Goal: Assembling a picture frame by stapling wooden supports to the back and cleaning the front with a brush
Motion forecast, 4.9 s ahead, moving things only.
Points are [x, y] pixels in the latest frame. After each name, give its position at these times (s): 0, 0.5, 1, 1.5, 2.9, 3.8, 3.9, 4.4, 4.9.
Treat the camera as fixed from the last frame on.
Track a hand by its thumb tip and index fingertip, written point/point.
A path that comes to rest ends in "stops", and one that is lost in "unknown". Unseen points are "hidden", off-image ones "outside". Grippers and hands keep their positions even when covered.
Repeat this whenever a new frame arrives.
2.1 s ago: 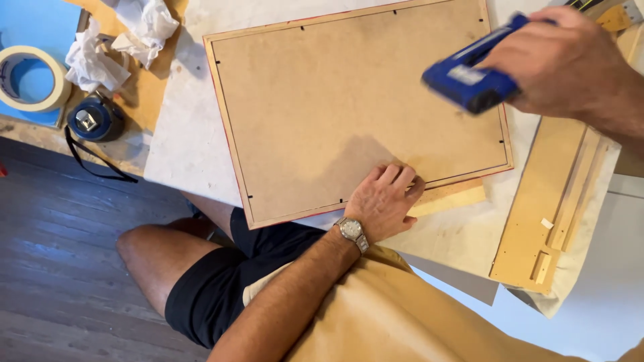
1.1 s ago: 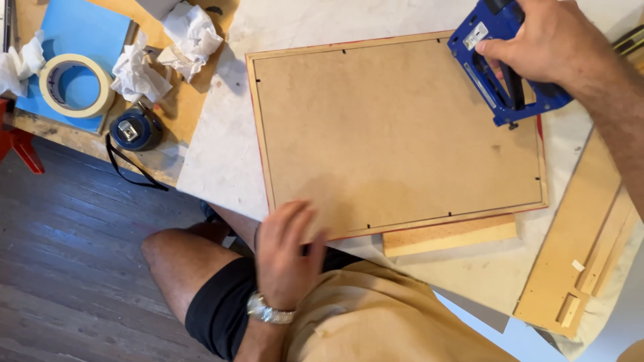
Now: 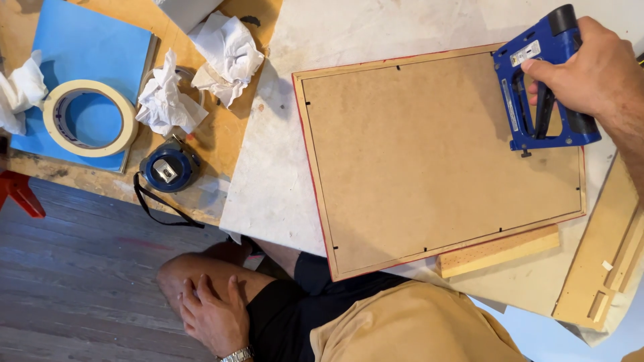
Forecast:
blue staple gun: [543, 85] [533, 84] [462, 91] [463, 91] [461, 91] [532, 130] [554, 140] [561, 189] [567, 231]
short wooden block: [498, 251] [498, 251] [498, 251] [498, 251] [498, 251] [498, 251] [498, 251] [518, 253] [359, 28]
left hand: [234, 278]/[203, 277] [236, 274]/[207, 270] [237, 274]/[209, 269] [239, 270]/[211, 267] [241, 266]/[212, 262] [432, 286]/[436, 278] [469, 288]/[469, 280] [489, 264]/[484, 259] [311, 53]/[310, 27]
right hand: [528, 64]/[564, 53] [514, 69]/[555, 46] [447, 79]/[477, 66] [455, 80]/[477, 67] [448, 76]/[475, 64] [516, 117]/[550, 95] [537, 125]/[577, 103] unknown

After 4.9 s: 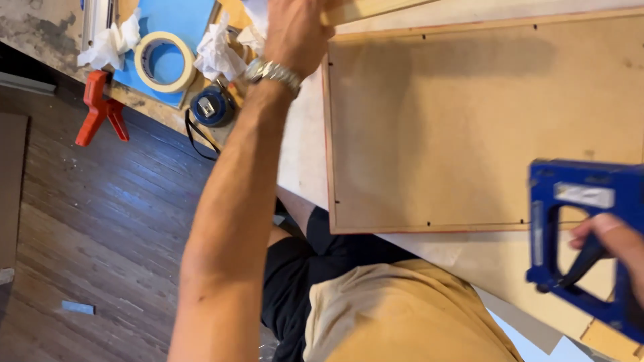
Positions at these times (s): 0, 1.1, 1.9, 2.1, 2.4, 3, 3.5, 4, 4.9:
blue staple gun: [586, 236] [348, 89] [347, 70] [344, 68] [337, 62] [416, 119] [573, 183] outside outside
short wooden block: [377, 8] [374, 17] [376, 18] [377, 19] [375, 20] [381, 21] [388, 22] [532, 7] [530, 25]
left hand: [331, 29]/[329, 4] [330, 45]/[336, 16] [338, 46]/[346, 41] [342, 47]/[349, 38] [341, 51]/[348, 37] [334, 57]/[348, 16] [332, 37]/[343, 17] [479, 48]/[481, 1] [582, 22]/outside
right hand: [601, 219]/[576, 238] [345, 69]/[362, 65] [340, 44]/[355, 39] [336, 39]/[350, 36] [327, 33]/[337, 35] [418, 90]/[433, 82] [592, 153]/[600, 149] outside outside

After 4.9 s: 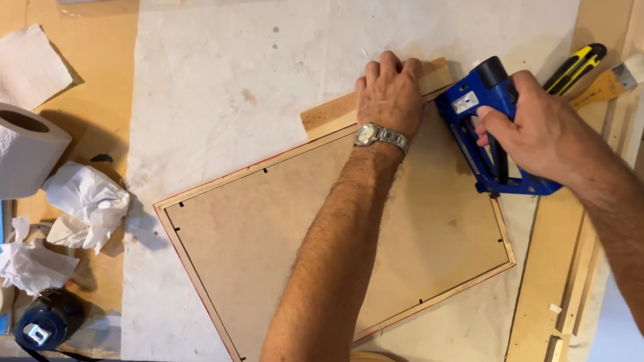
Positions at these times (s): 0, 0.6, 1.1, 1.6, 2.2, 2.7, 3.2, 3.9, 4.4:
blue staple gun: [488, 131] [488, 125] [488, 124] [483, 127] [545, 176] [553, 173] stops
short wooden block: [374, 99] [370, 100] [369, 100] [371, 98] [362, 100] [362, 94] [340, 88] [376, 108] [368, 106]
left hand: [413, 99]/[415, 70] [421, 110]/[410, 70] [417, 109]/[409, 72] [419, 106]/[410, 67] [414, 88]/[408, 70] [417, 92]/[412, 71] [387, 81]/[395, 73] [431, 99]/[431, 79] [412, 94]/[425, 77]
right hand: [478, 110]/[496, 106] [473, 100]/[492, 91] [475, 98]/[490, 91] [476, 105]/[496, 100] [551, 158]/[564, 149] stops

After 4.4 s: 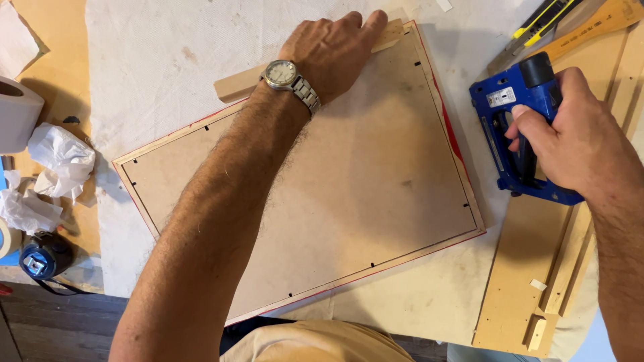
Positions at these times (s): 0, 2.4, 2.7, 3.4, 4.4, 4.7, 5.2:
blue staple gun: [521, 129] hidden [244, 200] [193, 241] [189, 236] [200, 208] [351, 139]
short wooden block: [310, 60] [230, 335] [252, 304] [235, 308] [233, 307] [234, 305] [231, 312]
left hand: [356, 43]/[371, 21] [233, 335]/[236, 313] [247, 303]/[205, 281] [235, 306]/[193, 272] [235, 305]/[189, 271] [237, 303]/[193, 287] [220, 310]/[201, 297]

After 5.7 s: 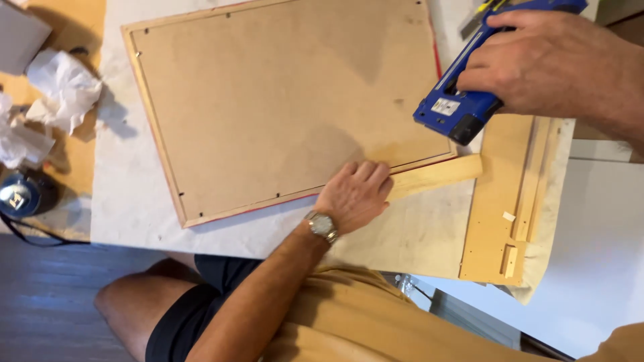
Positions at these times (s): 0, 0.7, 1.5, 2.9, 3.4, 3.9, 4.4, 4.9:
blue staple gun: [473, 80] [463, 95] [466, 96] [475, 69] [423, 123] [421, 120] [461, 125] [474, 131]
short wooden block: [423, 179] [435, 172] [435, 169] [440, 166] [499, 147] [438, 170] [429, 173] [459, 165]
left hand: [385, 204]/[382, 184] [422, 194]/[429, 143] [425, 188]/[430, 141] [430, 189]/[436, 136] [446, 209]/[442, 193] [390, 117]/[391, 114] [442, 92]/[445, 108] [466, 109]/[456, 106]
right hand: [492, 87]/[475, 90] [480, 106]/[465, 116] [485, 114]/[456, 113] [533, 96]/[467, 85] [457, 194]/[432, 129] [426, 180]/[452, 188] [407, 192]/[426, 199] [427, 184]/[456, 184]

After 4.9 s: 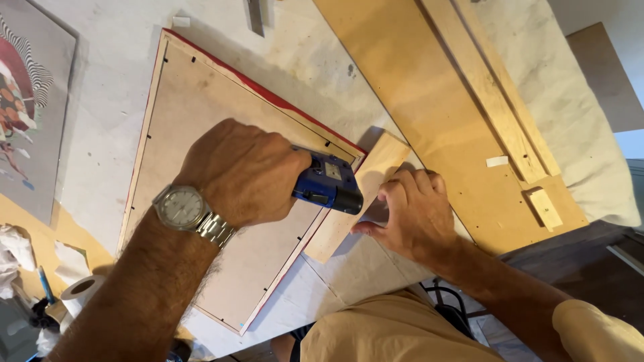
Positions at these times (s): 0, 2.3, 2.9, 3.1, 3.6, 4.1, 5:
blue staple gun: [324, 181] outside outside outside outside outside [296, 358]
short wooden block: [357, 197] [346, 207] [360, 201] [358, 206] [379, 225] [370, 165] [356, 170]
left hand: [288, 184]/[283, 181] outside outside/[294, 361] outside/[294, 361] outside/[295, 359] outside/[295, 359] outside/[298, 352]
right hand: [347, 231]/[385, 195] [373, 239]/[340, 212] [395, 234]/[360, 210] [383, 237]/[362, 220] [392, 236]/[359, 227] [334, 202]/[315, 144] [324, 194]/[327, 163]

